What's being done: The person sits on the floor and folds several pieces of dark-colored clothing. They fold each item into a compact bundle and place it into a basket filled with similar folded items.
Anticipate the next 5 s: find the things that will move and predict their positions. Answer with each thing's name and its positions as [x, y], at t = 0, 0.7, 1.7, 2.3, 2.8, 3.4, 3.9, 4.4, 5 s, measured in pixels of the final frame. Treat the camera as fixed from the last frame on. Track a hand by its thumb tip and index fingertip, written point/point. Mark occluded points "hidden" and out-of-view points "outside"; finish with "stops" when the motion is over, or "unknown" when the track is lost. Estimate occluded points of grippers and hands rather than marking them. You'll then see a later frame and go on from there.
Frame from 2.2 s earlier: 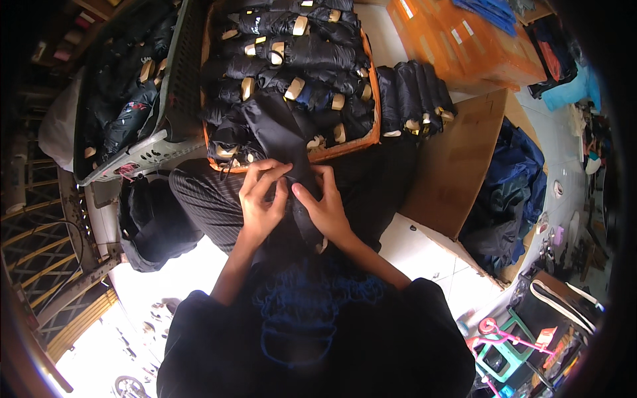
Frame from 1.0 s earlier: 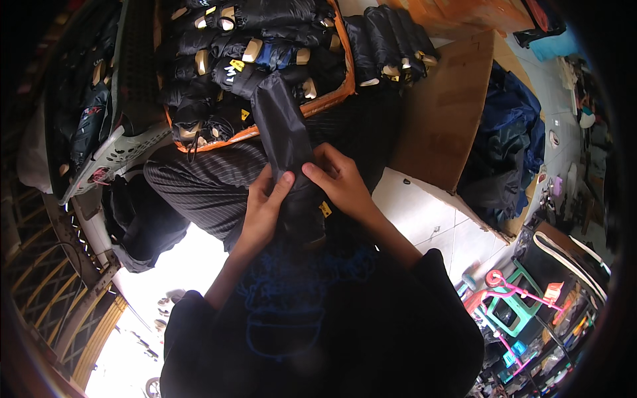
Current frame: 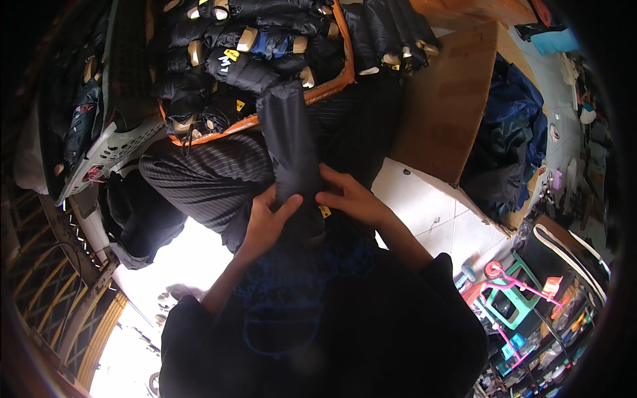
black folded umbrella with black sleeve: [296, 161] [299, 165] [305, 165] [284, 154] [286, 172] [305, 188] [289, 165] [355, 96] [416, 25]
left hand: [301, 198]/[299, 187] [287, 186]/[288, 183] [291, 190]/[294, 184] [298, 179]/[306, 146] [309, 208]/[311, 178] [314, 238]/[316, 216] [307, 204]/[304, 185] [346, 137]/[339, 119] [366, 104]/[369, 55]
right hand: [311, 196]/[304, 174] [303, 192]/[307, 182] [305, 193]/[315, 183] [302, 210]/[292, 192] [317, 226]/[306, 202] [296, 221]/[291, 204] [353, 193]/[351, 185] [497, 343]/[474, 364] [391, 38]/[415, 34]

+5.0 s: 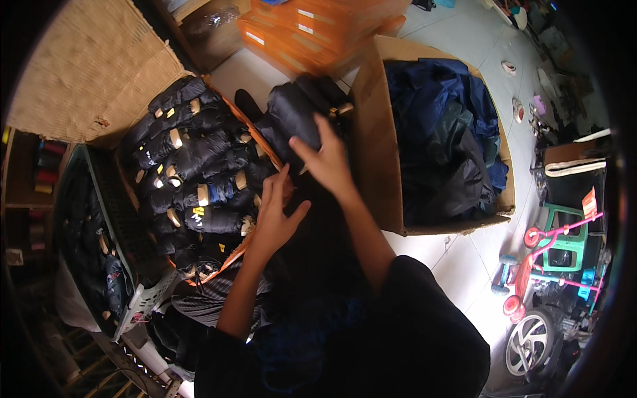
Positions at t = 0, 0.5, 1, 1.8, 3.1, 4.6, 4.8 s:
black folded umbrella with black sleeve: [297, 121] [326, 101] [317, 103] [322, 95] stops
blue folded umbrella: [222, 189] [222, 189] [222, 189] [222, 189] [278, 146] [254, 214] [249, 226]
black folded umbrella with wooden handle: hidden [191, 251] [191, 251] [196, 254] [208, 247] [195, 253] [195, 253]
left hand: [307, 204]/[286, 165] [245, 247]/[243, 237] [234, 261]/[217, 243] [193, 262]/[171, 253] [203, 246]/[184, 244] [239, 229]/[222, 211] [250, 220]/[248, 202]
right hand: [293, 140]/[312, 116] [318, 90]/[328, 81] [278, 125]/[278, 113] [237, 259]/[222, 234] [293, 159]/[281, 150] [254, 225]/[252, 188] [254, 238]/[251, 197]

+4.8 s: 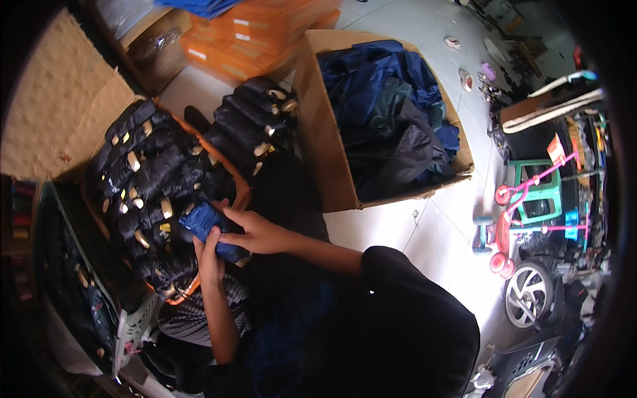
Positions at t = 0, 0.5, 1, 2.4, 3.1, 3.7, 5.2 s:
blue folded umbrella: [214, 231] [217, 246] [221, 252] [273, 238] [260, 234] [262, 238] [257, 232]
blue umbrella sleeve: hidden hidden hidden [201, 183] [205, 195] [204, 200] [199, 214]
left hand: [214, 225]/[210, 209] [201, 234]/[214, 224] [203, 241]/[215, 231] [194, 218]/[188, 201] [223, 219]/[220, 209] [224, 220]/[221, 214] [227, 226]/[223, 228]
right hand: [220, 241]/[211, 202] [350, 60]/[354, 55] [374, 67]/[382, 58] [270, 220]/[259, 221] [252, 221]/[241, 210] [254, 244]/[243, 214] [252, 240]/[246, 209]

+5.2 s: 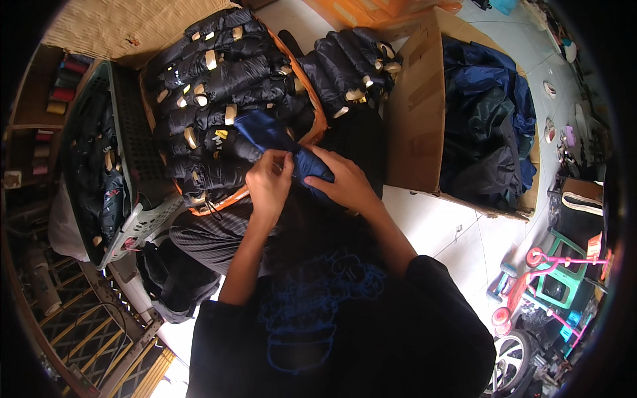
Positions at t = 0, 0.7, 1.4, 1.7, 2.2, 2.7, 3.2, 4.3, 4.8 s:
blue folded umbrella: [318, 174] [316, 175] [309, 193] [307, 206] [304, 209] [301, 205] [300, 205] [292, 214] [282, 226]
blue umbrella sleeve: [265, 132] [247, 141] [243, 143] [253, 147] [243, 154] [241, 152] [239, 152] [237, 169] [242, 166]
left hand: [290, 155]/[284, 157] [282, 164]/[276, 167] [281, 166]/[275, 169] [277, 182]/[273, 182] [264, 194]/[257, 191] [261, 193]/[257, 186] [265, 190]/[259, 189] [278, 202]/[275, 197] [250, 198]/[235, 188]
right hand: [309, 180]/[315, 147] [306, 166]/[317, 139] [293, 193]/[293, 159] [300, 211]/[288, 176] [297, 202]/[287, 181] [292, 197]/[288, 172] [290, 198]/[289, 170] [283, 215]/[285, 184] [278, 226]/[276, 197]

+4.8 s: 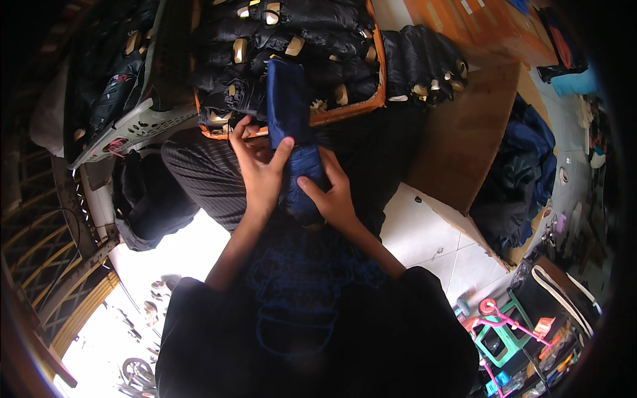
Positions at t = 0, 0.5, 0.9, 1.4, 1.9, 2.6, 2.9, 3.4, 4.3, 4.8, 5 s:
blue folded umbrella: [304, 182] [306, 183] [323, 177] [315, 184] [314, 191] [316, 194] [316, 194] [316, 193] [310, 201] [323, 202] [325, 201]
blue umbrella sleeve: [288, 102] [310, 109] [318, 99] [310, 113] [307, 119] [311, 120] [310, 121] [305, 120] [311, 134] [334, 134] [337, 136]
left hand: [283, 139]/[268, 121] [276, 146]/[278, 121] [296, 135]/[291, 130] [302, 160]/[291, 146] [309, 177]/[292, 156] [315, 182]/[295, 158] [315, 182]/[296, 157] [314, 181]/[294, 156] [291, 173]/[294, 177] [303, 186]/[307, 174] [311, 188]/[314, 169]
right hand: [299, 180]/[307, 149] [305, 178]/[307, 157] [325, 166]/[324, 150] [316, 178]/[318, 165] [335, 156]/[331, 150] [330, 157]/[323, 144] [330, 154]/[326, 146] [333, 147]/[329, 140] [325, 194]/[323, 188] [325, 173]/[323, 157] [328, 184]/[316, 163]

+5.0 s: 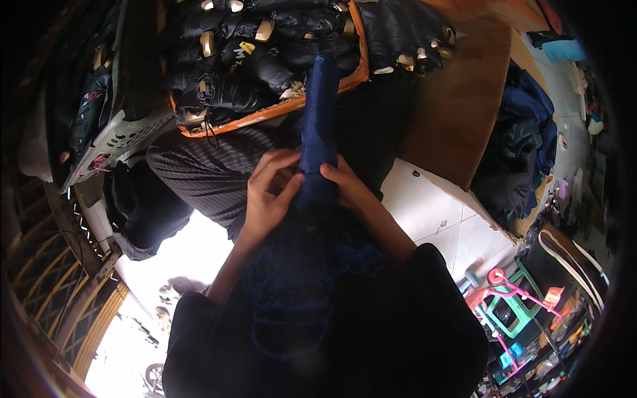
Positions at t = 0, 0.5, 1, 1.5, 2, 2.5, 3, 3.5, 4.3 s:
blue folded umbrella: [315, 187] [318, 188] [316, 186] [316, 188] [318, 188] [313, 188] [297, 188] [298, 195] [294, 187]
blue umbrella sleeve: [320, 117] [314, 119] [309, 121] [314, 117] [313, 124] [310, 123] [272, 134] [275, 152] [270, 156]
left hand: [298, 176]/[299, 156] [300, 176]/[300, 169] [299, 171]/[298, 163] [298, 171]/[301, 162] [301, 176]/[299, 165] [293, 172]/[284, 151] [304, 167]/[304, 156] [305, 190]/[308, 170] [301, 180]/[304, 172]
right hand: [316, 169]/[302, 149] [310, 183]/[300, 155] [309, 177]/[311, 151] [307, 179]/[304, 159] [317, 177]/[315, 152] [304, 184]/[317, 154] [306, 193]/[310, 166] [302, 217]/[295, 178] [293, 216]/[298, 168]

